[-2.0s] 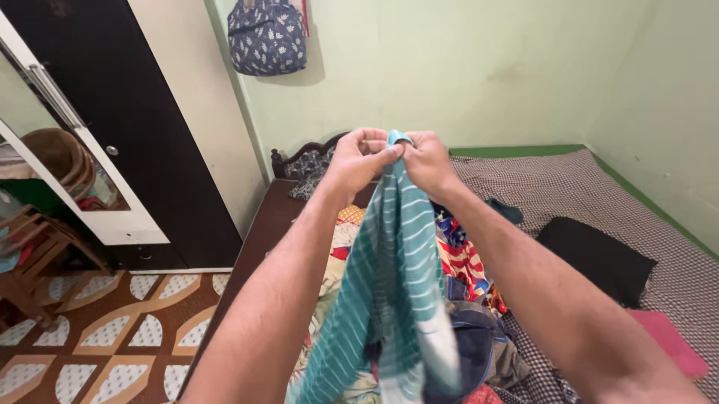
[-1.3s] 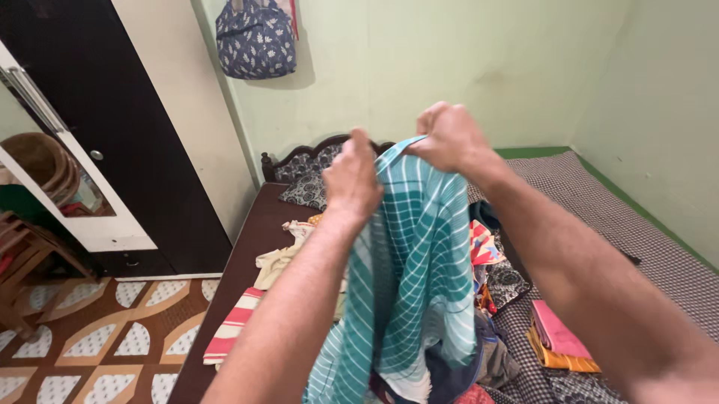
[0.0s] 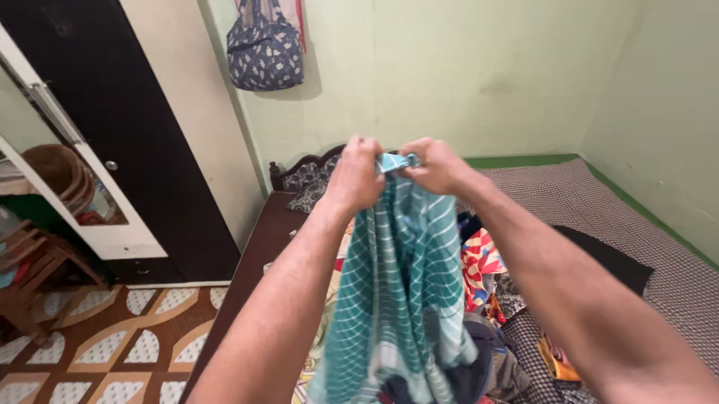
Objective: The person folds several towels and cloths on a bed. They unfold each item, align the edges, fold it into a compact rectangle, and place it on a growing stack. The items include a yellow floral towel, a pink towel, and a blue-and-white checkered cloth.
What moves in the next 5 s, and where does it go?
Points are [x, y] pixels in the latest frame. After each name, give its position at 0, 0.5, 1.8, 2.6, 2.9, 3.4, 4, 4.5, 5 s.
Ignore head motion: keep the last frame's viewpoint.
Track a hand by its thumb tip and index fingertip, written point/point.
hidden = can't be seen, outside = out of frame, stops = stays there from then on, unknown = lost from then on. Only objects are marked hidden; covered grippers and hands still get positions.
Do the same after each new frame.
teal and white checkered cloth: [397, 286] [420, 276] [418, 261] [406, 291] [399, 279] [370, 272] [385, 288] [405, 302] [408, 279]
left hand: [376, 174]/[380, 159] [357, 212]/[368, 207] [310, 212]/[316, 212] [341, 164]/[348, 155] [404, 179]/[402, 176] [359, 161]/[357, 160] [344, 220]/[352, 216] [372, 234]/[373, 230] [393, 187]/[393, 184]
right hand: [399, 173]/[401, 169] [427, 156]/[424, 151] [433, 158]/[430, 165] [433, 185]/[433, 171] [412, 188]/[414, 170] [447, 258]/[449, 252] [483, 186]/[473, 188] [476, 157]/[470, 165] [426, 157]/[429, 169]

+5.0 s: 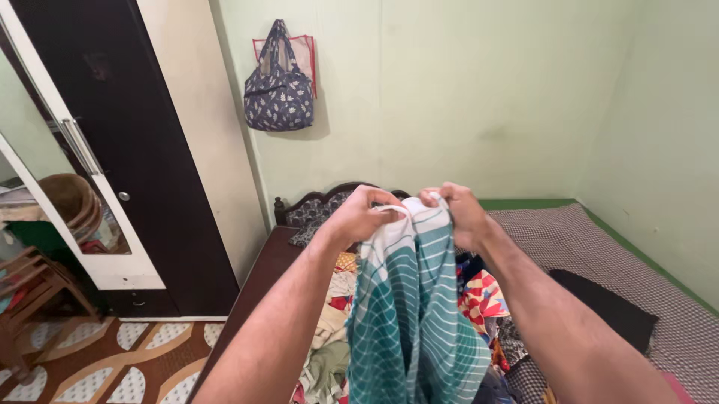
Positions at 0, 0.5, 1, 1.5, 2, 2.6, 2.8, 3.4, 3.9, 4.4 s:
teal and white checkered cloth: [413, 309] [389, 309] [368, 289] [369, 283] [357, 305] [365, 313] [364, 309] [461, 318] [452, 300] [459, 295]
left hand: [402, 219]/[402, 215] [387, 201]/[387, 192] [374, 168]/[375, 157] [283, 179]/[282, 174] [219, 203]/[215, 199] [189, 220]/[191, 239] [178, 222]/[190, 242] [365, 272]/[352, 271] [474, 224]/[466, 217] [381, 274]/[385, 266]
right hand: [433, 192]/[436, 203] [400, 207]/[407, 177] [413, 256]/[422, 251] [453, 229]/[465, 226] [524, 246]/[515, 249] [558, 208]/[559, 204] [566, 206]/[558, 216] [501, 158]/[494, 168] [469, 162]/[467, 178] [509, 152]/[503, 159]

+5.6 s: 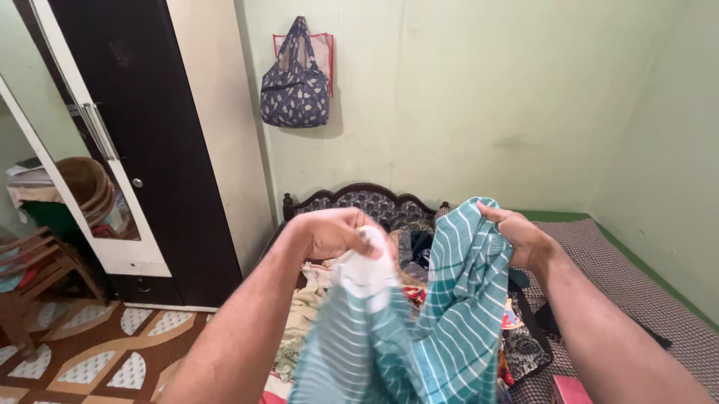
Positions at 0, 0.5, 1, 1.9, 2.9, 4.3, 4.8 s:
teal and white checkered cloth: [416, 331] [446, 309] [400, 304] [376, 292] [397, 290] [394, 277] [381, 307]
left hand: [370, 265]/[386, 262] [411, 285]/[421, 265] [240, 234]/[235, 225] [217, 197]/[214, 205] [416, 173]/[412, 162] [337, 192]/[329, 180] [330, 223]/[329, 211]
right hand: [480, 207]/[464, 216] [473, 186]/[455, 202] [558, 251]/[555, 236] [605, 214]/[591, 215] [411, 166]/[414, 159] [462, 196]/[461, 196] [459, 224]/[454, 220]

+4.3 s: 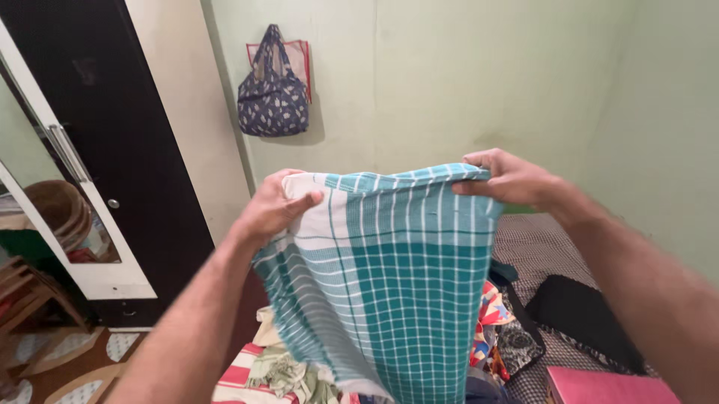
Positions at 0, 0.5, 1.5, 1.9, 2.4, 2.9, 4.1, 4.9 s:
teal and white checkered cloth: [388, 281] [375, 312] [385, 391] [384, 375] [383, 350] [385, 351] [385, 394] [389, 390]
left hand: [321, 195]/[311, 182] [315, 228]/[313, 216] outside outside/[336, 398] outside/[365, 367] [355, 396]/[359, 389] [366, 379]/[353, 357] outside/[378, 382]
right hand: [453, 190]/[451, 190] [448, 218]/[443, 215] outside [450, 388]/[453, 380] [409, 376]/[415, 345] [435, 391]/[418, 377] [407, 375]/[409, 350] [423, 380]/[420, 384]

